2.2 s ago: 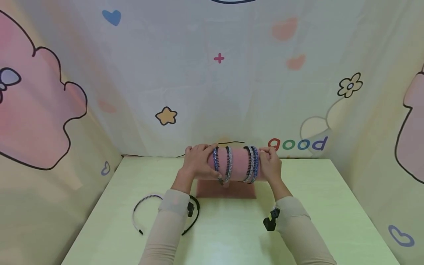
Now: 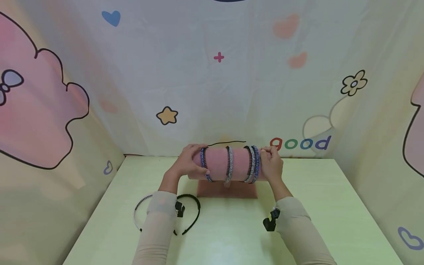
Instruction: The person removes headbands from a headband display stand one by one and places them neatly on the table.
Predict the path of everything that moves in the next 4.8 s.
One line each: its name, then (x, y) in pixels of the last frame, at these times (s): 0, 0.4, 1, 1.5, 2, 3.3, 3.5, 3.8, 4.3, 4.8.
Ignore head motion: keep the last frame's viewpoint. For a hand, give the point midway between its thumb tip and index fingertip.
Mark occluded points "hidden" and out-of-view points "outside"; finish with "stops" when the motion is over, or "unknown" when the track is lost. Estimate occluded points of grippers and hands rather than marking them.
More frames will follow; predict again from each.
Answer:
dark blue beaded headband: (204, 163) (200, 163) (197, 162) (197, 162) (193, 162) (187, 163) (185, 164) (182, 166) (180, 170) (178, 177)
left hand: (211, 156) (208, 158) (206, 157) (205, 158) (201, 158) (195, 159) (193, 161) (190, 162) (186, 166) (183, 172)

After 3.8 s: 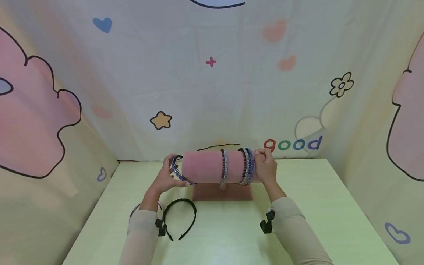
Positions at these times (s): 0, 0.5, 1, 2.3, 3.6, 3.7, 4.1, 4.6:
dark blue beaded headband: (178, 169) (175, 174) (173, 181) (163, 201) (144, 210) (142, 211) (136, 213) (126, 214)
left hand: (185, 166) (181, 170) (178, 175) (168, 191) (152, 198) (150, 199) (144, 202) (136, 203)

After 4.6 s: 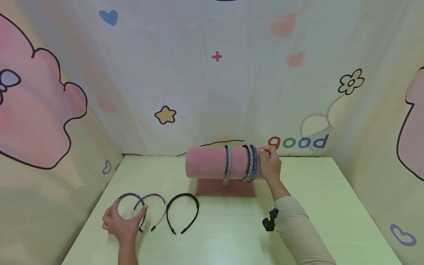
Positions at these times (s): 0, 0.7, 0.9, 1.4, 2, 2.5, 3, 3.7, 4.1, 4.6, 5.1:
dark blue beaded headband: (131, 207) (119, 207) (116, 207) (117, 208) (118, 208) (119, 207) (120, 207) (115, 210) stops
left hand: (140, 197) (128, 197) (125, 197) (127, 199) (129, 199) (129, 198) (131, 196) (139, 189) (147, 187) (168, 185) (190, 176)

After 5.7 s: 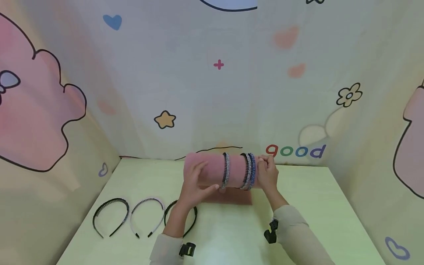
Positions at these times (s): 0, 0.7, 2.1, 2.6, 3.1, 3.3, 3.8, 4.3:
left hand: (215, 171) (229, 159) (229, 164) (228, 165) (228, 165) (227, 166) (224, 167) (223, 166)

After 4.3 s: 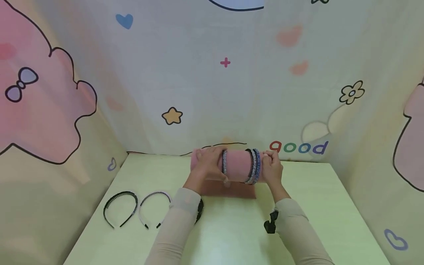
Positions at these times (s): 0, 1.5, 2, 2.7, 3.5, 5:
pale silver beaded headband: (225, 163) (213, 162) (210, 162) (207, 162) stops
left hand: (229, 161) (219, 160) (215, 160) (211, 160) stops

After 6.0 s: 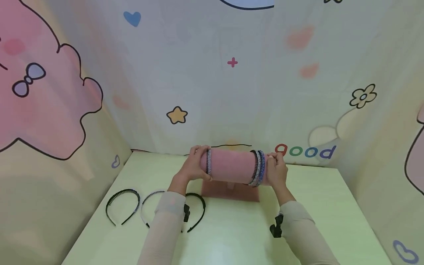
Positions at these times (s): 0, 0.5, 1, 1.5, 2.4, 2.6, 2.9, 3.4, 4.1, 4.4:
pale silver beaded headband: (209, 163) (206, 163) (203, 163) (202, 162) (192, 163) (191, 165) (189, 171) (189, 184) (192, 198) (192, 201)
left hand: (213, 161) (211, 160) (209, 158) (209, 159) (200, 160) (198, 161) (196, 168) (196, 177) (197, 189) (198, 191)

